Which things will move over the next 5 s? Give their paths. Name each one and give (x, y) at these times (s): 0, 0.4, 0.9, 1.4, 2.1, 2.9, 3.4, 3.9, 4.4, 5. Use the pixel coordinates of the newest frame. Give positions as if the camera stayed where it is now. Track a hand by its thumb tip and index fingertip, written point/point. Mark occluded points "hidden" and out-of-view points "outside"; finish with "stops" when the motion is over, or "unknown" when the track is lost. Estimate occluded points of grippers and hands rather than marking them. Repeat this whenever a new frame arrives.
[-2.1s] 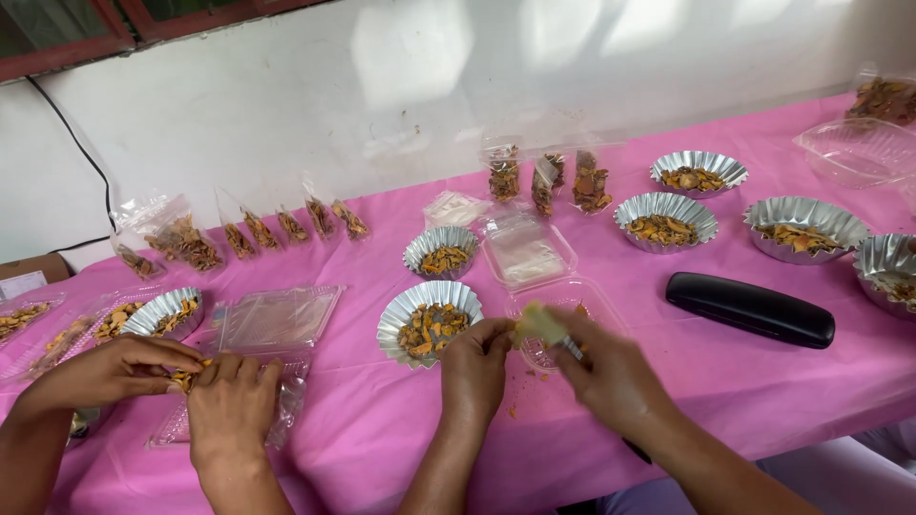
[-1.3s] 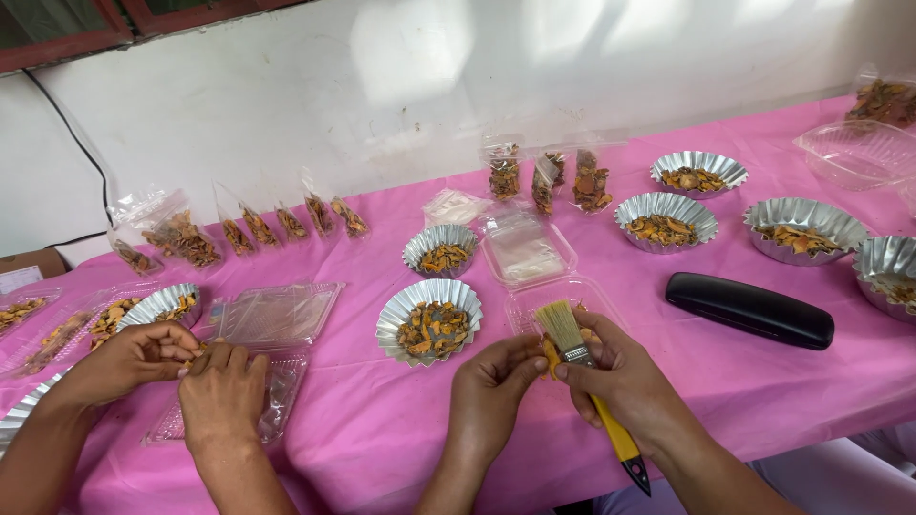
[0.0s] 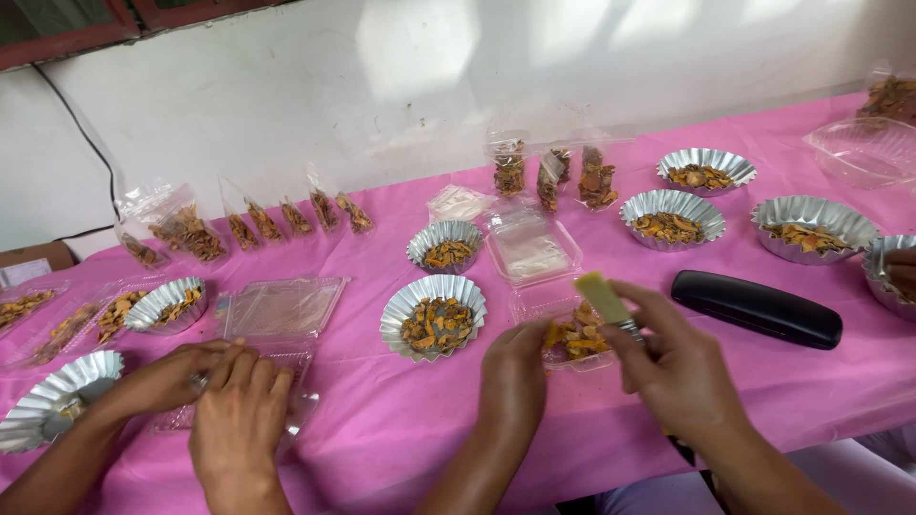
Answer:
yellow-handled paintbrush: (641, 351) (681, 353) (663, 361) (642, 380) (583, 358) (591, 380) (592, 371) (586, 382) (675, 382) (668, 381)
dried orange-brown slice: hidden hidden hidden hidden (517, 335) (550, 340) (545, 340) (530, 347) hidden hidden
left hand: (543, 345)/(556, 318) (508, 292)/(509, 312) (433, 331)/(436, 321) (437, 306)/(451, 293) (509, 332)/(510, 300) (539, 343)/(532, 304) (529, 346)/(508, 307) (527, 344)/(505, 306) (550, 314)/(566, 286) (437, 324)/(444, 326)
right hand: (603, 334)/(606, 287) (648, 329)/(653, 285) (629, 338)/(632, 301) (607, 364)/(605, 320) (556, 350)/(550, 307) (555, 357)/(569, 297) (556, 363)/(564, 308) (567, 385)/(552, 328) (647, 376)/(644, 319) (636, 374)/(633, 319)

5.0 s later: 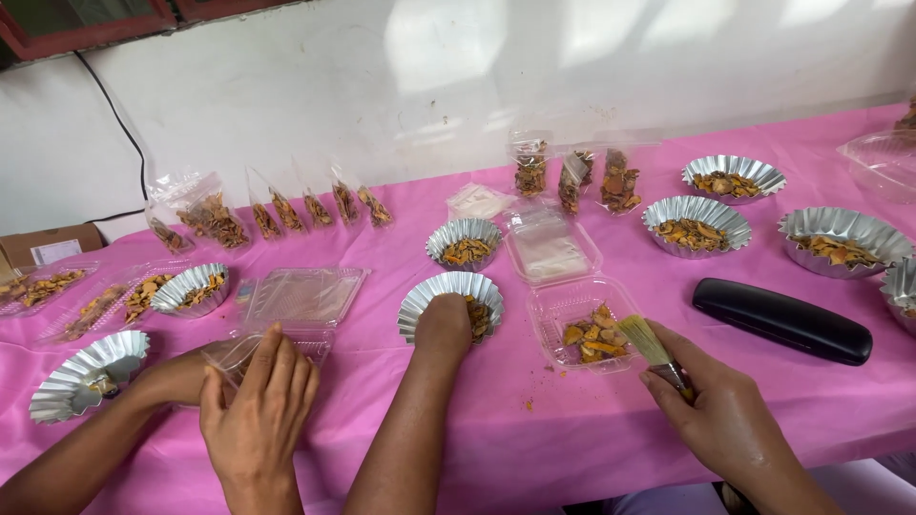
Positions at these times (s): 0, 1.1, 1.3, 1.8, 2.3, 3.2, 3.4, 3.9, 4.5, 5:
yellow-handled paintbrush: (684, 391) (606, 406) (623, 387) (634, 397) (626, 371) (641, 382) (673, 393) (672, 392) (662, 407) (656, 424)
dried orange-brown slice: hidden (550, 337) (555, 335) (579, 359) (563, 351) (565, 340) hidden hidden hidden hidden
left hand: (451, 322)/(458, 324) (542, 336)/(539, 309) (544, 335)/(540, 307) (572, 361)/(573, 320) (558, 349)/(548, 318) (557, 342)/(551, 309) (578, 327)/(590, 300) (450, 301)/(456, 302) (441, 301)/(444, 298) (469, 301)/(469, 285)
right hand: (651, 381)/(650, 325) (571, 388)/(558, 350) (585, 368)/(581, 327) (587, 365)/(577, 337) (590, 350)/(591, 303) (602, 353)/(606, 306) (627, 347)/(632, 302) (631, 357)/(633, 309) (619, 376)/(623, 340) (620, 396)/(600, 343)

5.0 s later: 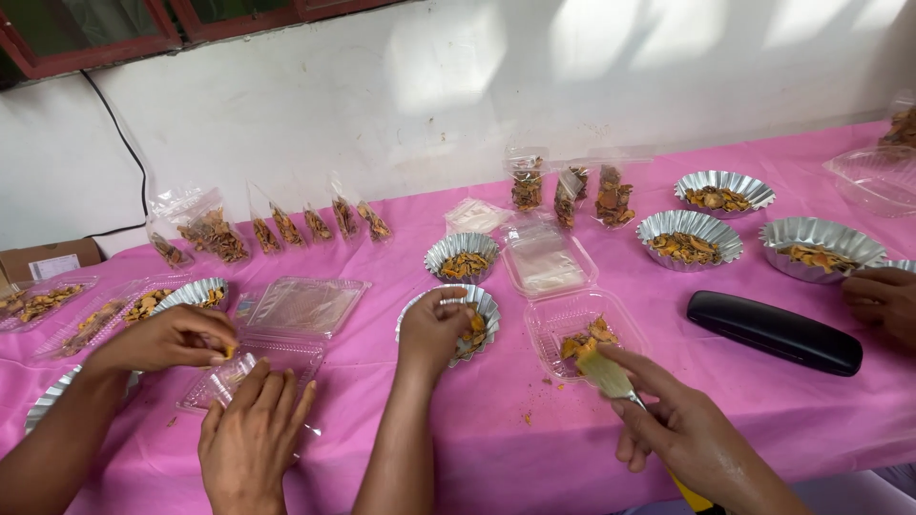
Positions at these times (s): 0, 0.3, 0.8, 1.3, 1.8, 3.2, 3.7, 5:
yellow-handled paintbrush: (655, 433) (669, 427) (723, 404) (673, 423) (711, 429) (760, 451) (751, 443) (663, 367)
dried orange-brown slice: (474, 319) (516, 356) (557, 382) (571, 394) (576, 398) hidden hidden hidden
left hand: (469, 312)/(468, 297) (511, 357)/(506, 329) (551, 381)/(541, 351) (563, 391)/(549, 359) (566, 396)/(552, 362) (455, 332)/(467, 332) (449, 305)/(459, 305) (559, 365)/(559, 356)
right hand: (620, 406)/(598, 354) (652, 385)/(619, 377) (637, 399)/(634, 400) (607, 399)/(605, 389) (634, 390)/(627, 372) (661, 429)/(645, 421) (654, 422)/(640, 415) (599, 349)/(588, 342)

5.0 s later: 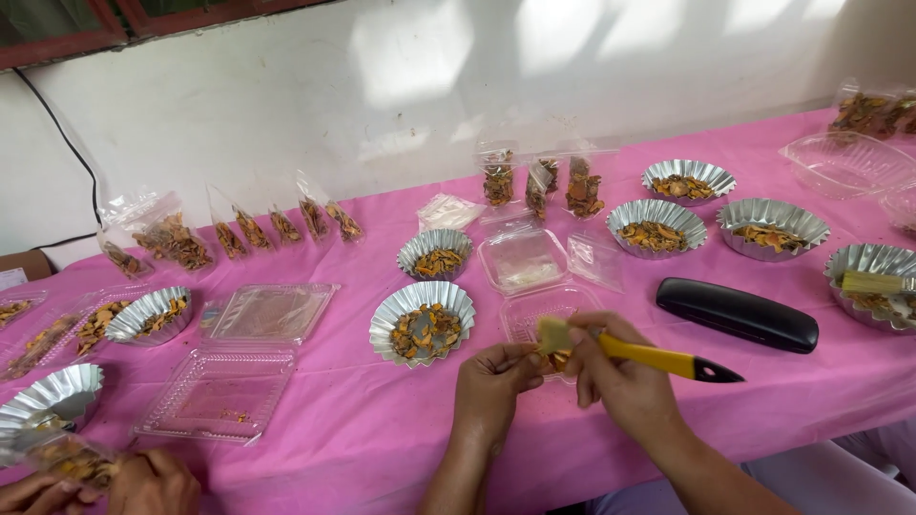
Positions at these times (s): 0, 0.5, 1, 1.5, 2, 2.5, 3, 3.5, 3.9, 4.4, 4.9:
yellow-handled paintbrush: (638, 353) (688, 347) (682, 374) (758, 387) (745, 394) (730, 398) (687, 370) (640, 365) (674, 360) (719, 348) (744, 367)
dried orange-brown slice: (542, 358) (549, 379) (555, 359) hidden hidden hidden hidden hidden hidden hidden hidden
dried orange-brown slice: hidden hidden hidden hidden hidden hidden (474, 323) (538, 373) (544, 369) (546, 340) hidden
left hand: (538, 357)/(539, 348) (551, 385)/(549, 354) (555, 360)/(550, 328) (506, 319)/(533, 301) (428, 329)/(436, 330) (435, 316)/(437, 306) (468, 332)/(476, 329) (529, 372)/(538, 367) (541, 382)/(548, 381) (546, 348)/(553, 346) (490, 309)/(502, 308)
right hand: (577, 339)/(566, 333) (613, 344)/(593, 341) (615, 376)/(600, 373) (681, 373)/(658, 363) (666, 380)/(646, 365) (647, 386)/(629, 371) (616, 356)/(602, 345) (578, 355)/(571, 345) (605, 347)/(597, 334) (655, 353)/(634, 349) (677, 363)/(652, 358)

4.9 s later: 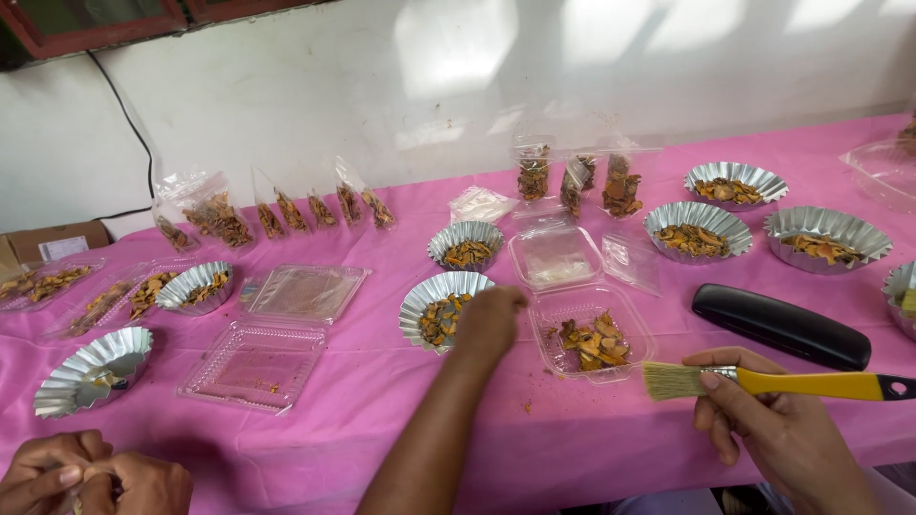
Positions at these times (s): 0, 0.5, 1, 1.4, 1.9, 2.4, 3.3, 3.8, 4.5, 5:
yellow-handled paintbrush: (780, 383) (775, 387) (725, 393) (675, 406) (620, 373) (638, 359) (656, 377) (765, 401) (745, 395) (697, 387)
dried orange-brown slice: hidden hidden hidden hidden (500, 333) (536, 354) (550, 347) hidden hidden hidden
left hand: (515, 305)/(527, 304) (467, 324)/(480, 323) (445, 307)/(455, 306) (446, 301)/(454, 302) (496, 333)/(504, 329) (528, 355)/(515, 313) (548, 350)/(525, 311) (533, 311)/(555, 300) (448, 315)/(451, 321) (431, 311)/(446, 298)
right hand: (707, 373)/(681, 367) (695, 378)/(669, 371) (651, 387)/(629, 375) (611, 399)/(597, 383) (567, 368)/(556, 347) (576, 347)/(568, 327) (605, 393)/(587, 387) (682, 400)/(656, 385) (667, 397)/(641, 379) (631, 388)/(611, 377)

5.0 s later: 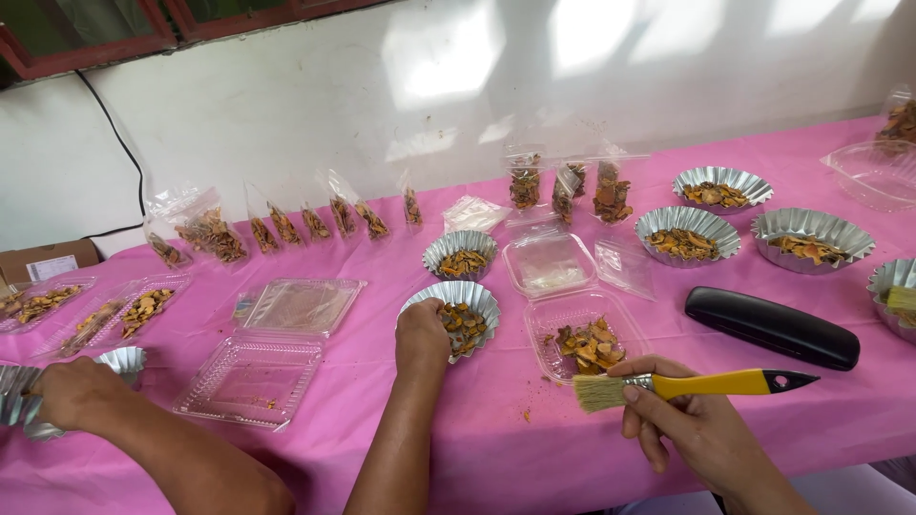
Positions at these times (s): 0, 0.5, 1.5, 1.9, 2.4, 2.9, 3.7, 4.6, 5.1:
yellow-handled paintbrush: (693, 385) (647, 385) (691, 405) (698, 411) (755, 399) (769, 415) (752, 413) (652, 384) (683, 384)
dried orange-brown slice: hidden (517, 352) (563, 388) (568, 397) hidden hidden hidden hidden hidden
dried orange-brown slice: hidden hidden hidden hidden hidden hidden hidden (557, 406) (565, 390)
left hand: (429, 319)/(443, 305) (517, 358)/(524, 349) (557, 394)/(558, 383) (561, 397)/(572, 393) (570, 378)/(573, 378) (544, 331)/(554, 328) (453, 322)/(457, 325) (549, 391)/(560, 372) (561, 392)/(565, 381)
right hand: (629, 389)/(609, 378) (586, 382)/(570, 367) (622, 399)/(603, 384) (630, 401)/(612, 383) (675, 378)/(661, 365) (683, 395)/(665, 376) (670, 396)/(652, 377) (594, 379)/(581, 370) (615, 375)/(603, 361)

